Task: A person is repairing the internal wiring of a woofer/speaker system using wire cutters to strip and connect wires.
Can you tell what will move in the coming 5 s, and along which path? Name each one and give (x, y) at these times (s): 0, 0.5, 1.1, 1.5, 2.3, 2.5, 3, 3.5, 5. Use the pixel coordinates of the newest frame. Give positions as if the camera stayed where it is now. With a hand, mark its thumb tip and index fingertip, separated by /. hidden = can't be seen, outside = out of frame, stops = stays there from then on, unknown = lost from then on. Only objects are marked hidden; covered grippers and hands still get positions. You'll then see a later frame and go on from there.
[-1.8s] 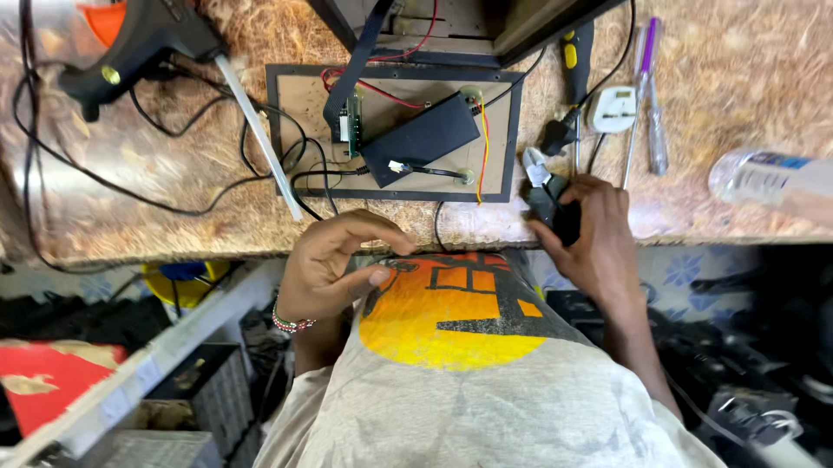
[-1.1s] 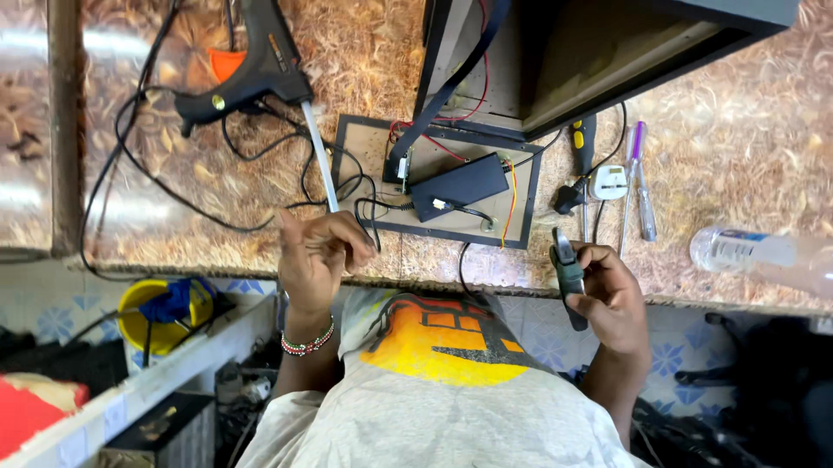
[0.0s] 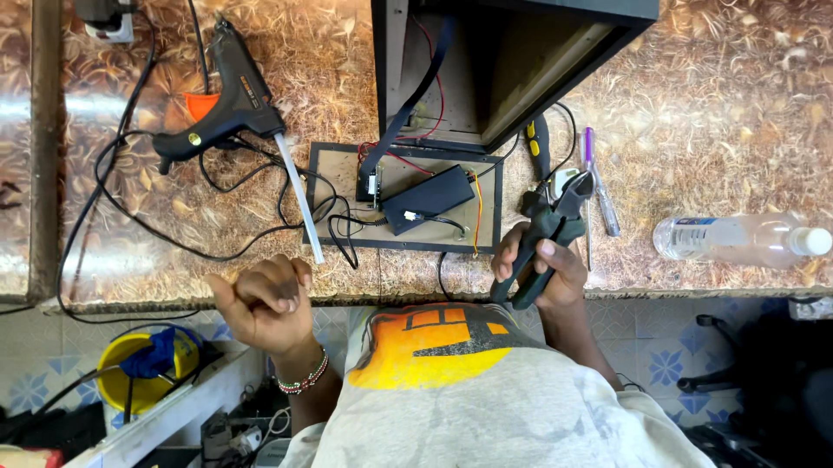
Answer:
green-handled wire cutters: (549, 234) (576, 266) (533, 214) (528, 191) (525, 198) (525, 197) (525, 198) (520, 194) (517, 212)
left hand: (212, 287)/(285, 313) (266, 213)/(326, 231) (311, 221)/(331, 200) (339, 208)/(333, 183) (278, 238)/(243, 213) (329, 257)/(285, 204) (312, 247)/(274, 205) (297, 178)/(316, 154) (386, 213)/(396, 197)
right hand: (540, 245)/(541, 269) (571, 282)/(552, 279) (525, 242)/(530, 241) (517, 215)/(535, 225) (515, 221)/(537, 221) (516, 220)/(538, 222) (516, 222)/(539, 224) (512, 217)/(528, 220) (506, 220)/(509, 247)

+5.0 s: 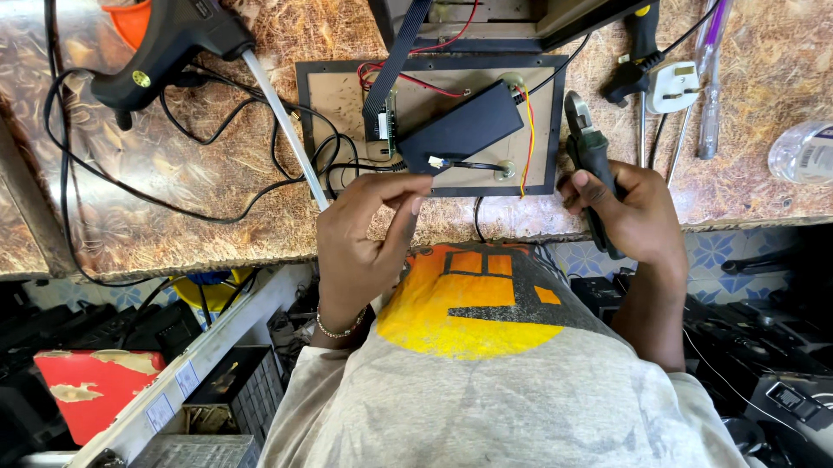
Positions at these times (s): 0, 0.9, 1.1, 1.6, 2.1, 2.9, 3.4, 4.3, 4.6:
green-handled wire cutters: (590, 156) (586, 158) (585, 157) (585, 154) (584, 155) (611, 138) (607, 132) (624, 119) (624, 124)
short black cable with white connector: (465, 165) (512, 141) (524, 132) (527, 123) (524, 125) (520, 122) stops
left hand: (417, 200)/(430, 180) (517, 143)/(510, 101) (530, 137)/(527, 90) (532, 120)/(533, 84) (531, 128)/(524, 82) (520, 125)/(512, 100) stops
right hand: (574, 170)/(575, 202) (570, 177)/(573, 203) (573, 180)/(574, 202) (574, 179)/(575, 205) (564, 188)/(598, 211) (597, 156)/(589, 169) (597, 155)/(593, 162) (604, 135)/(608, 151) (608, 136)/(600, 156)

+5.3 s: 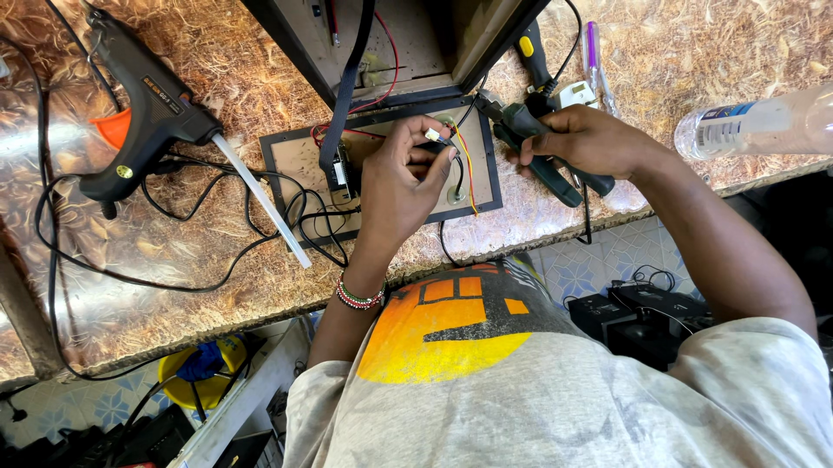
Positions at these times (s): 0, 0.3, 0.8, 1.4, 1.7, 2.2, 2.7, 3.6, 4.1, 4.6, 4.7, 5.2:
green-handled wire cutters: (531, 134) (530, 135) (526, 142) (526, 146) (527, 143) (529, 144) (536, 172) (516, 187) (536, 181) (557, 176) stops
thin black wire: (465, 114) (465, 114) (465, 114) (475, 112) (476, 107) (478, 104) (474, 124) (468, 132) (482, 133) (489, 137) stops
left hand: (446, 151)/(435, 128) (446, 151)/(435, 128) (445, 151)/(434, 131) (473, 121)/(468, 114) (469, 117)/(469, 115) (468, 119)/(468, 116) (483, 127)/(472, 122) (470, 132)/(481, 125) (474, 131)/(486, 126) (479, 132)/(493, 131) stops
right hand: (524, 144)/(517, 158) (520, 147)/(518, 173) (510, 165)/(523, 187) (507, 166)/(516, 184) (510, 163)/(517, 182) (508, 164)/(521, 188) (524, 185)/(526, 212) (526, 182)/(516, 219) (531, 178)/(536, 218) (549, 179)/(552, 218) (549, 178)/(551, 217) (546, 175)/(572, 221)

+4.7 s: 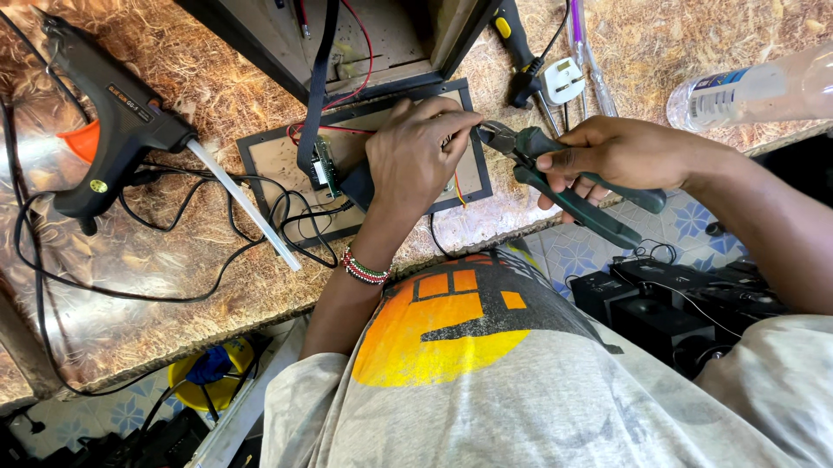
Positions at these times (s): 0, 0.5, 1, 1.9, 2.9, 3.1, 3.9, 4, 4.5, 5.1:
green-handled wire cutters: (547, 162) (548, 165) (544, 166) (542, 164) (546, 175) (556, 175) (522, 210) stops
thin black wire: (475, 125) (476, 127) (475, 127) (471, 124) (469, 119) (471, 126) (455, 121) (460, 115) (451, 116) (450, 109)
left hand: (463, 121)/(477, 119) (464, 120)/(479, 118) (466, 120)/(477, 121) (465, 124)/(473, 116) (467, 119)/(472, 116) (484, 130)/(475, 123) (456, 110)/(453, 117) (456, 108)/(450, 113) (388, 93)/(403, 105) (452, 118)/(446, 100)
right hand: (538, 164)/(542, 203) (535, 161)/(564, 207) (530, 159)/(570, 192) (525, 152)/(568, 187) (533, 181)/(568, 208) (553, 196)/(584, 202) (456, 121)/(458, 117) (466, 113)/(461, 113) (475, 111)/(473, 114) (464, 107)/(452, 105)

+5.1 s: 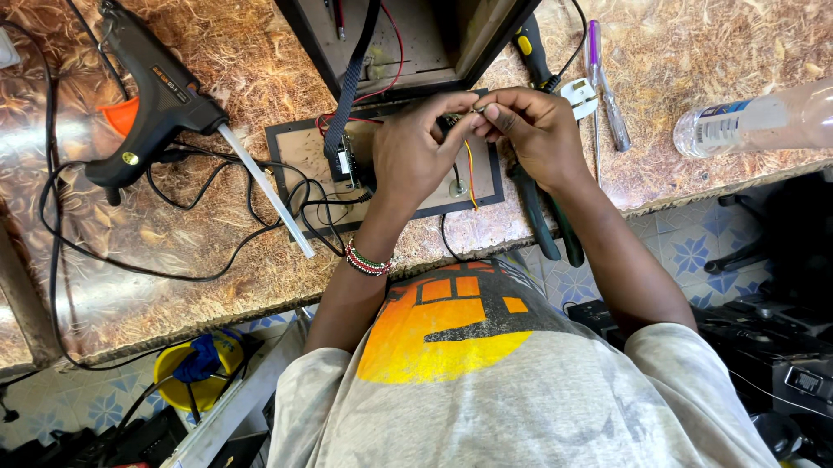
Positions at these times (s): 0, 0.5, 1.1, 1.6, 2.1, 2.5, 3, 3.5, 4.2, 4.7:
green-handled wire cutters: (538, 204) (538, 204) (538, 204) (538, 204) (538, 204) (538, 204) (538, 204) (538, 204) (525, 183) (530, 181)
left hand: (476, 116)/(472, 99) (472, 118)/(475, 113) (471, 123)/(474, 115) (461, 111)/(467, 104) (463, 116)/(469, 107) (468, 115)/(470, 102) (458, 109)/(457, 102) stops
right hand: (488, 108)/(476, 106) (489, 111)/(484, 116) (487, 122)/(486, 127) (480, 122)/(476, 123) (480, 119)/(477, 122) (480, 112)/(477, 138) (471, 108)/(473, 121) (477, 112)/(481, 129) (518, 204)/(543, 185) (534, 216)/(551, 203)

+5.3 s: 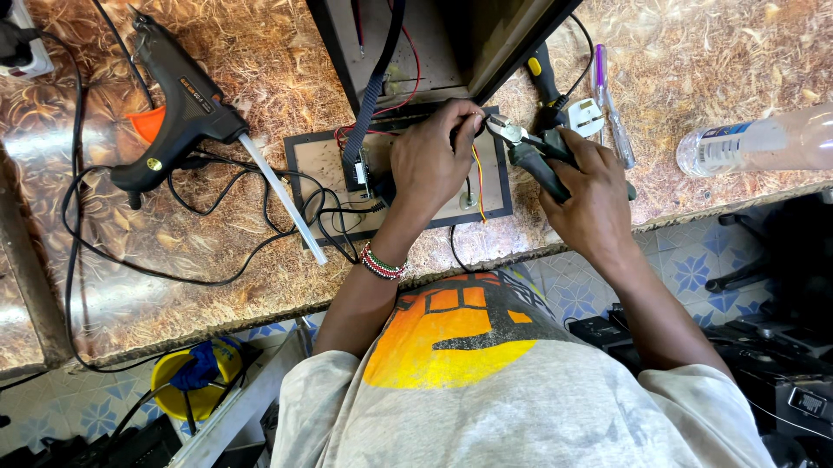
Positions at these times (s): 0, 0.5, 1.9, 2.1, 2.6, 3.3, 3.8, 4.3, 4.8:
green-handled wire cutters: (539, 156) (529, 157) (519, 164) (518, 164) (519, 165) (524, 165) (523, 166) (549, 174) (569, 197)
thin black wire: (482, 117) (480, 119) (478, 117) (478, 117) (481, 118) (484, 122) (483, 123) (472, 127) (473, 132)
right hand: (545, 183)/(547, 165) (534, 191)/(538, 174) (521, 192)/(528, 185) (518, 190)/(525, 187) (512, 193)/(524, 199) (517, 192)/(533, 189) (515, 191)/(533, 193) (554, 180)/(548, 208) (549, 233)/(553, 202)

